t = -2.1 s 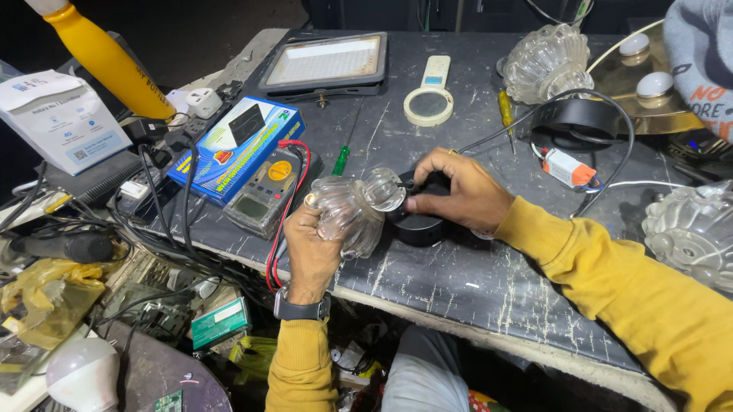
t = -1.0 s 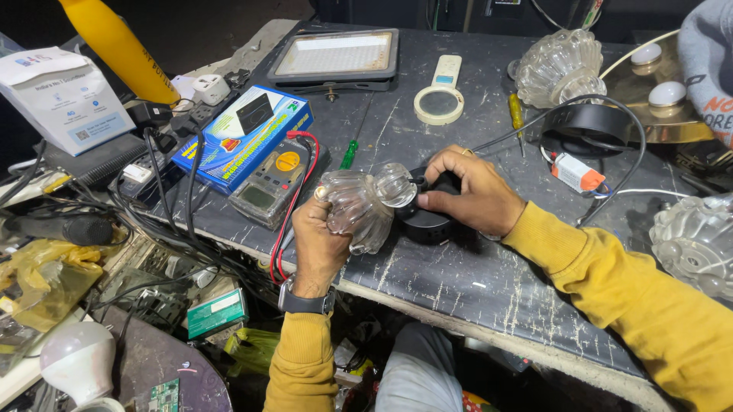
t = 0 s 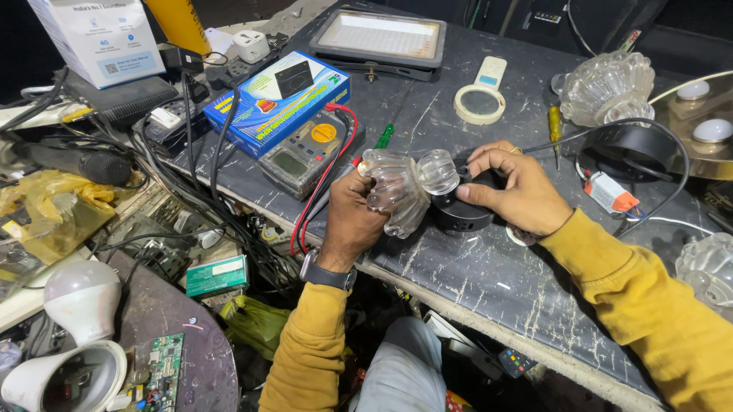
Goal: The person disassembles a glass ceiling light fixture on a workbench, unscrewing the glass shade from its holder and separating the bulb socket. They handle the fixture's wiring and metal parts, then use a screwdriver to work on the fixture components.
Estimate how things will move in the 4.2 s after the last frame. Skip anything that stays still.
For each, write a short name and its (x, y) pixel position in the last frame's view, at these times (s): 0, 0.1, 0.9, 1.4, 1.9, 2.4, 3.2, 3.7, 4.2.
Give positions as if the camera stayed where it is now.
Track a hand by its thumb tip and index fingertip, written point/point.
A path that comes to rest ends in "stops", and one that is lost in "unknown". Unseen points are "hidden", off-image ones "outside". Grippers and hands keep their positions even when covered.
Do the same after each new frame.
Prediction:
ribbed clear glass lamp shade: (403, 188) (403, 187) (397, 175) (406, 176) (408, 183) (412, 182) (405, 182) (416, 184) (445, 200)
round black lamp canopy: (464, 207) (464, 207) (483, 181) (502, 170) (518, 175) (587, 179) (612, 202) stops
black lamp cable: (647, 121) (649, 122) (683, 134) (699, 137) (694, 129) (655, 102) (642, 99) (658, 102) (669, 109)
left hand: (407, 189)/(404, 173) (406, 189)/(404, 171) (385, 168)/(396, 164) (393, 169)/(404, 164) (401, 188)/(406, 163) (410, 185)/(410, 165) (406, 187)/(406, 166) (417, 188)/(416, 168) (439, 207)/(439, 190)
right hand: (464, 193)/(467, 176) (472, 186)/(460, 173) (515, 167)/(483, 166) (549, 134)/(516, 155) (509, 189)/(502, 150) (581, 233)/(571, 145) (479, 171)/(475, 139) (517, 187)/(510, 158) (474, 231)/(466, 167)

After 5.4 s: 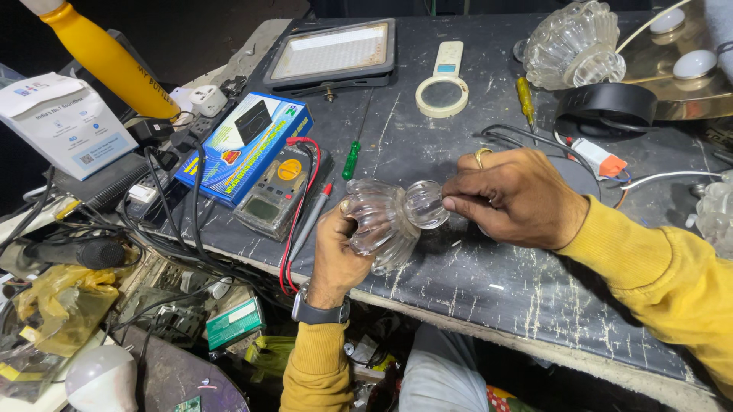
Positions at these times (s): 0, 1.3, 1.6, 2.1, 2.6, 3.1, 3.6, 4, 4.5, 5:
ribbed clear glass lamp shade: (391, 221) (455, 181) (456, 182) (452, 188) (449, 198) (450, 209) (460, 206) (482, 191) (478, 184) (477, 184)
black lamp cable: (538, 137) (612, 67) stops
short threaded metal tube: hidden hidden hidden hidden (437, 210) (437, 219) (452, 207) (456, 202) (460, 196) (465, 191)
left hand: (390, 226)/(385, 207) (407, 213)/(375, 154) (409, 222)/(368, 153) (410, 217)/(383, 159) (418, 219)/(388, 164) (426, 228)/(407, 176) (426, 231)/(419, 208) (465, 207)/(428, 237) (458, 209)/(419, 230) (436, 201)/(412, 237)
right hand: (448, 206)/(444, 197) (504, 174)/(491, 154) (506, 170)/(493, 157) (493, 183)/(479, 157) (491, 180)/(480, 160) (490, 216)/(458, 169) (483, 208)/(457, 172) (506, 198)/(470, 161) (502, 193)/(474, 164) (496, 196)/(473, 165)

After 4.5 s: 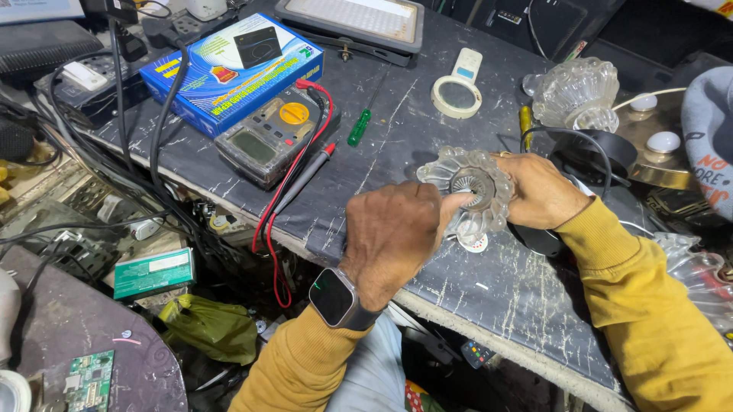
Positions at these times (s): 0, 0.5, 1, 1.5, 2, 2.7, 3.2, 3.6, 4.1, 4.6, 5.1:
ribbed clear glass lamp shade: (470, 190) (469, 190) (468, 189) (470, 191) (476, 183) (487, 179) (487, 179) (483, 171) (482, 165) (487, 162) (491, 169)
short threaded metal tube: (457, 196) (462, 192) (457, 195) (392, 158) (384, 166) stops
left hand: (468, 203)/(425, 214) (455, 191)/(419, 218) (456, 200)/(424, 218) (379, 156)/(367, 157) (451, 183)/(434, 179) (470, 172)/(457, 174) (478, 174)/(466, 177) (470, 168)/(455, 173) (480, 169)/(471, 177) (486, 170)/(483, 171) (486, 239)/(489, 163)
right hand: (487, 203)/(470, 173) (482, 204)/(470, 173) (484, 207)/(468, 169) (480, 203)/(470, 167) (481, 197)/(468, 163) (497, 186)/(480, 151) (508, 193)/(495, 157) (509, 185)/(493, 145) (515, 187)/(499, 158) (506, 188)/(493, 157) (525, 181)/(507, 162)

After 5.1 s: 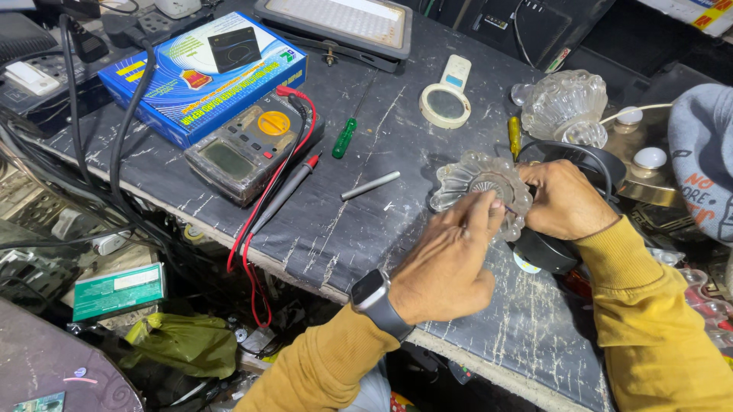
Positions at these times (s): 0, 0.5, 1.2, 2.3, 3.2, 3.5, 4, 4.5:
ribbed clear glass lamp shade: (482, 193) (484, 193) (496, 226) (482, 213) (481, 226) (473, 215) (478, 224) (447, 207)
black lamp cable: (581, 149) (580, 147) (563, 145) stops
short threaded metal tube: (370, 185) (370, 185) (370, 185) (438, 199) (468, 154) (460, 151) (472, 178) (432, 160)
left hand: (477, 271)/(480, 190) (478, 285)/(478, 193) (477, 225)/(487, 164) (431, 216)/(419, 206) (457, 233)/(471, 148) (459, 212)/(465, 142) (465, 216)/(461, 177) (438, 193)/(432, 119)
right hand: (516, 205)/(498, 183) (508, 211)/(501, 185) (500, 235)/(485, 197) (520, 216)/(491, 179) (498, 220)/(465, 185) (481, 209)/(466, 167) (514, 193)/(505, 151) (467, 181)/(469, 149)

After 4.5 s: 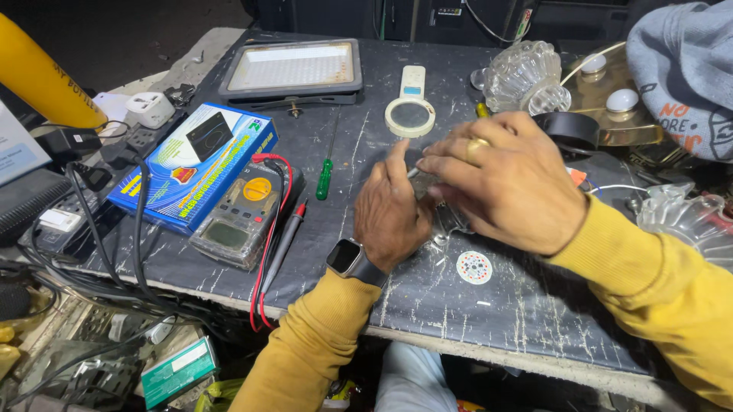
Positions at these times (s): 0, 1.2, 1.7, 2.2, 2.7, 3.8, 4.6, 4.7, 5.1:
ribbed clear glass lamp shade: (441, 208) (451, 198) (448, 193) (452, 186) (453, 184) (453, 184) (464, 196) stops
short threaded metal tube: (413, 172) (472, 229) (459, 232) (461, 233) (468, 236) (466, 235) (482, 227) (502, 232) (503, 207)
left hand: (430, 198)/(401, 138) (439, 200)/(427, 172) (434, 201)/(423, 173) (435, 198)/(424, 171) (435, 198)/(430, 164) (435, 205)/(426, 169) (458, 194)/(443, 169) stops
right hand: (438, 186)/(431, 159) (458, 211)/(465, 191) (448, 206)/(456, 193) (449, 201)/(462, 197) (454, 204)/(458, 188) (447, 197)/(460, 194) (475, 207)/(485, 178) (487, 241)/(501, 196) (511, 219)/(528, 208)

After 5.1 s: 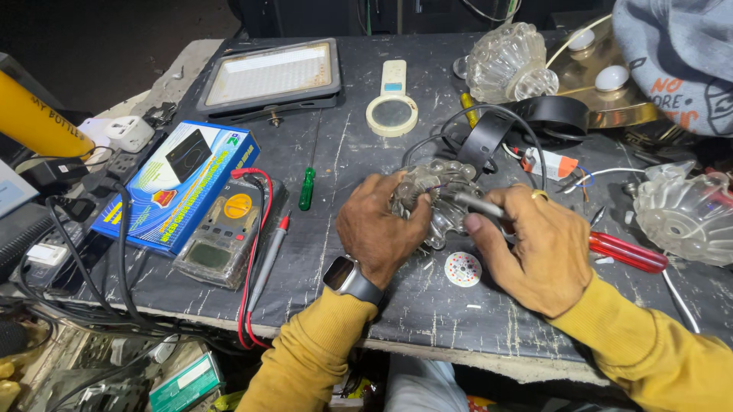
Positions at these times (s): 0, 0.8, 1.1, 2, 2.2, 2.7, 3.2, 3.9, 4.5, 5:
ribbed clear glass lamp shade: (438, 199) (437, 209) (469, 191) (407, 248) (423, 219) (432, 216) (428, 212) (433, 212) (423, 213) (424, 211)
short threaded metal tube: (480, 205) (553, 293) (571, 283) stops
green-handled screwdriver: (310, 172) (310, 172) (310, 172) (275, 154) (428, 163) (465, 241) (465, 234) (469, 230) (547, 290) (547, 290)
left hand: (425, 196)/(406, 171) (430, 203)/(424, 169) (449, 196)/(434, 181) (412, 205)/(406, 185) (409, 208)/(403, 185) (427, 216)/(427, 178) (419, 214)/(422, 178) (424, 218)/(427, 176) (402, 204)/(416, 178) (403, 206)/(414, 176)
right hand: (475, 221)/(492, 209) (612, 320)/(636, 308) (530, 242)/(535, 218) (270, 153)/(275, 117) (445, 195)/(406, 149) (475, 264)/(456, 229) (470, 256)/(450, 222) (465, 241)/(451, 223) (460, 246)/(447, 222) (452, 233)/(446, 224)

